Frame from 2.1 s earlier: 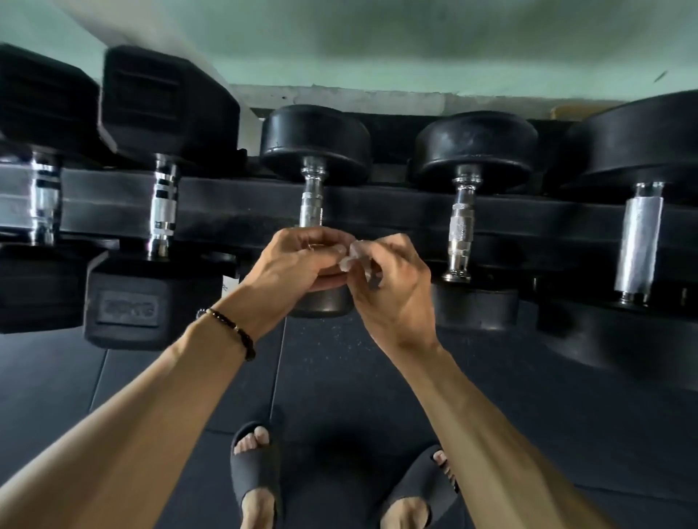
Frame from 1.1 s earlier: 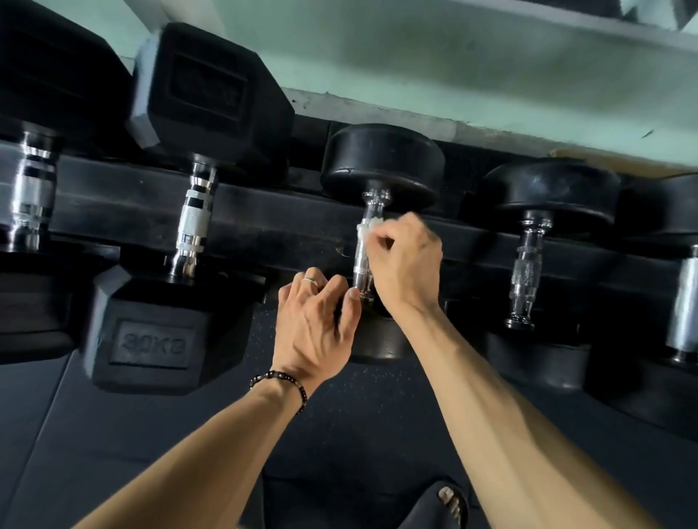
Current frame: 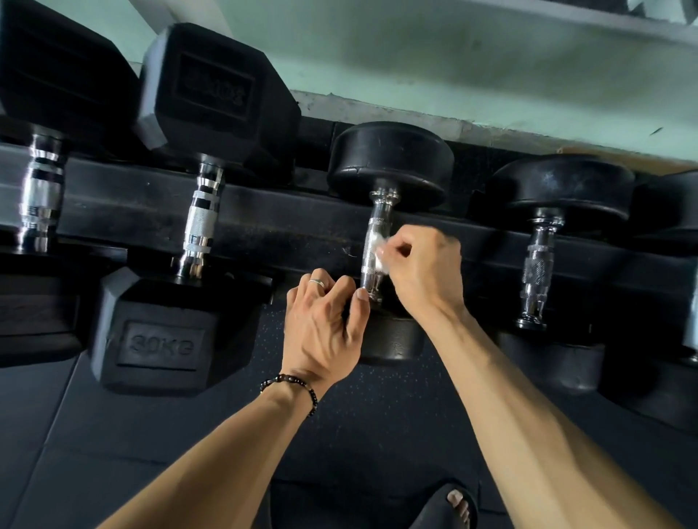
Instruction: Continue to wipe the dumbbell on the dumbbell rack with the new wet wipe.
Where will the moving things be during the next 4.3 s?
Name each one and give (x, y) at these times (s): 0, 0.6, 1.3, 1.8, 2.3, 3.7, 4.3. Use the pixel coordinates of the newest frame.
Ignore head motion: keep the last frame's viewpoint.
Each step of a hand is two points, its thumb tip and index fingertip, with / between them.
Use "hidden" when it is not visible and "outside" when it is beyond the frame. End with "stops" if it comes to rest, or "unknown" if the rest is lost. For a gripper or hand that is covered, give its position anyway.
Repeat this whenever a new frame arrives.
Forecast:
crumpled white wet wipe: (380, 253) (387, 248) (389, 222) (387, 244) (390, 267) (388, 270) (363, 267)
right hand: (372, 239)/(384, 258) (387, 234)/(389, 244) (396, 214)/(393, 243) (382, 230)/(384, 238) (392, 258)/(388, 249) (392, 268)/(376, 250) (387, 269)/(372, 255)

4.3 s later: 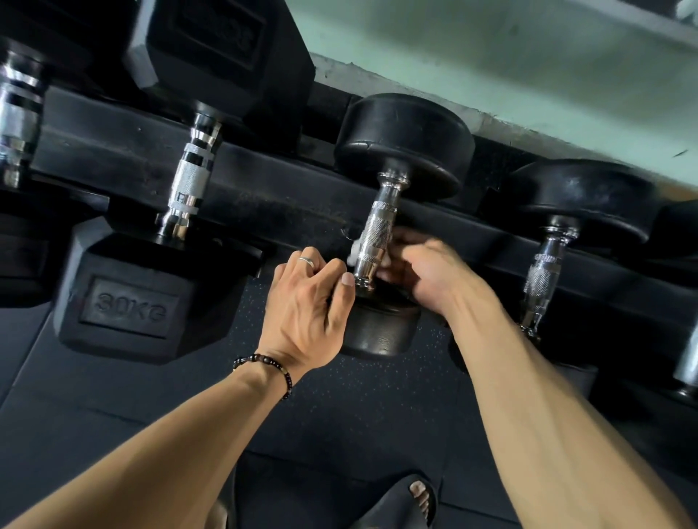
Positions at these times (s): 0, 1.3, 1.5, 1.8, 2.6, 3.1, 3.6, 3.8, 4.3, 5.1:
crumpled white wet wipe: (360, 253) (384, 230) (401, 208) (397, 204) (395, 233) (373, 270) (371, 219) (383, 252) (391, 198) (383, 198)
left hand: (343, 267)/(333, 296) (385, 233)/(388, 225) (396, 217)/(400, 211) (397, 209)/(397, 204) (400, 232)/(397, 232) (380, 273)/(374, 265) (373, 221)/(369, 213) (386, 253)/(379, 249) (402, 199)/(391, 202) (394, 199)/(384, 206)
right hand: (384, 258)/(371, 241) (425, 277)/(425, 262) (417, 295)/(421, 278) (413, 296)/(411, 277) (415, 298)/(395, 284) (402, 293)/(391, 281) (391, 290)/(394, 279) (392, 291)/(392, 282) stops

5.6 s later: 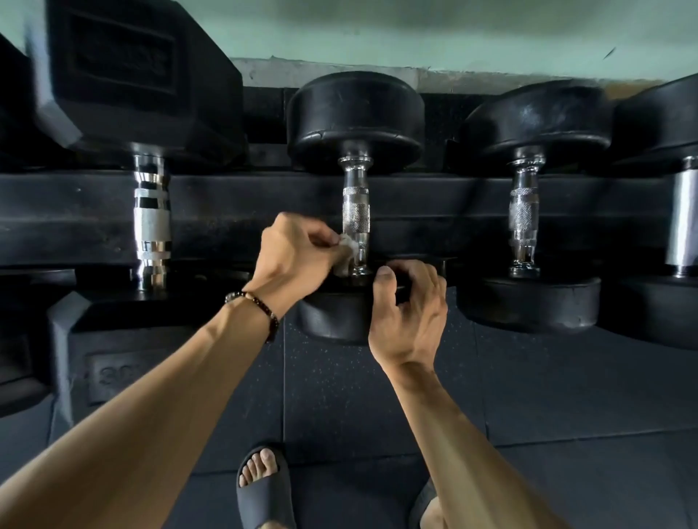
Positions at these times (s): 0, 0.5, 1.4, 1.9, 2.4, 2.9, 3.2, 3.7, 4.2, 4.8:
crumpled white wet wipe: (347, 251) (342, 227) (339, 216) (340, 181) (341, 251) (338, 187) (336, 214) (341, 235) (373, 218) (340, 260)
left hand: (357, 242)/(345, 244) (341, 219)/(338, 215) (341, 209)/(341, 201) (337, 179)/(340, 170) (339, 243)/(339, 239) (338, 196)/(343, 183) (339, 209)/(343, 201) (336, 241)/(351, 228) (345, 219)/(370, 215) (332, 261)/(354, 251)

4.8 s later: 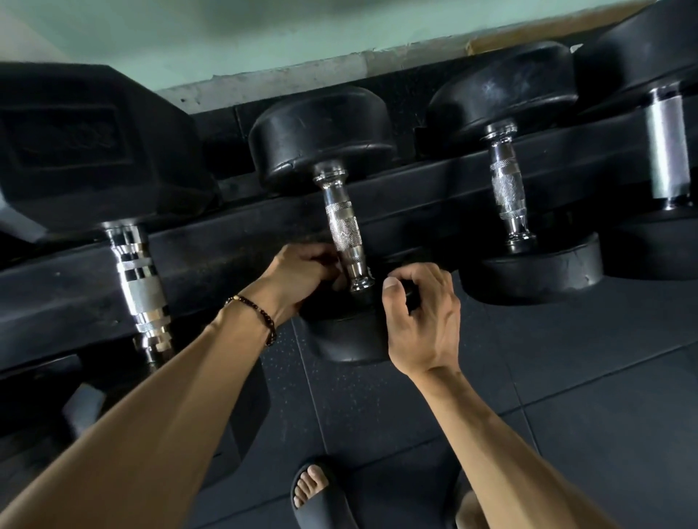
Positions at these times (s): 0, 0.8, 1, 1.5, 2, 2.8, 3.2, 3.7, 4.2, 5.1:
crumpled white wet wipe: (339, 275) (334, 270) (343, 280) (287, 306) (198, 328) (120, 249) (123, 250) (153, 342) (147, 310) (156, 310)
left hand: (332, 278)/(351, 263) (331, 272)/(332, 255) (347, 276)/(344, 263) (281, 301)/(278, 292) (125, 378)/(133, 378) (101, 390)/(132, 375) (99, 389)/(130, 375) (96, 390)/(128, 375) (95, 390)/(130, 377) (89, 392)/(129, 380)
right hand: (393, 278)/(386, 286) (392, 279)/(387, 289) (395, 278)/(388, 288) (302, 320)/(295, 276) (205, 328)/(186, 310) (145, 257)/(119, 249) (151, 258)/(124, 250) (165, 346)/(154, 354) (154, 306)/(138, 308) (160, 304)/(151, 305)

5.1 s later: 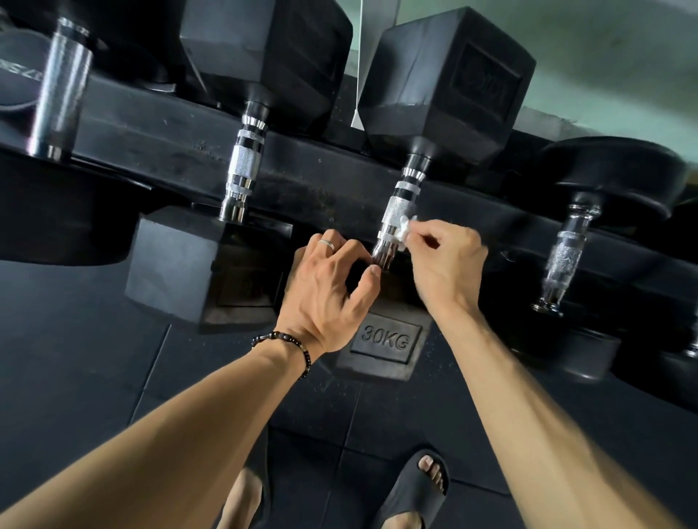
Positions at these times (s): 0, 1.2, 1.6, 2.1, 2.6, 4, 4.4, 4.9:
crumpled white wet wipe: (406, 231) (407, 238) (412, 225) (426, 186) (408, 231) (418, 244) (392, 220) (410, 199)
left hand: (374, 261)/(367, 269) (375, 258)/(364, 267) (373, 260)/(365, 266) (375, 263)/(364, 266) (374, 261)/(362, 266) (378, 263)/(369, 264) (393, 212)/(392, 207) (420, 199)/(402, 201)
right hand: (414, 229)/(404, 226) (407, 242)/(411, 234) (410, 237)/(409, 225) (421, 198)/(420, 183) (408, 241)/(397, 230) (438, 241)/(422, 224) (414, 244)/(401, 215) (421, 281)/(402, 273)

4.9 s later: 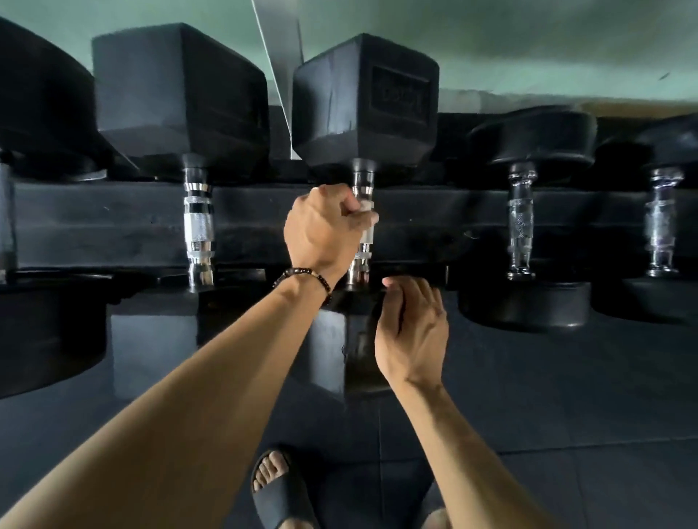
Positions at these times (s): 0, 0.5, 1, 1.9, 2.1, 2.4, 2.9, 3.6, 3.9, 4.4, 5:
crumpled white wet wipe: (366, 214) (361, 255) (359, 230) (352, 224) (351, 219) (341, 259) (340, 230) (345, 201) (356, 229) (367, 200) (353, 262)
left hand: (375, 211)/(359, 218) (372, 249)/(348, 259) (371, 243)/(346, 248) (346, 221)/(349, 213) (349, 217)/(359, 212) (330, 257)/(344, 250) (342, 227)/(350, 212) (345, 201)/(346, 193) (338, 223)/(352, 215) (348, 209)/(365, 202) (335, 257)/(353, 246)

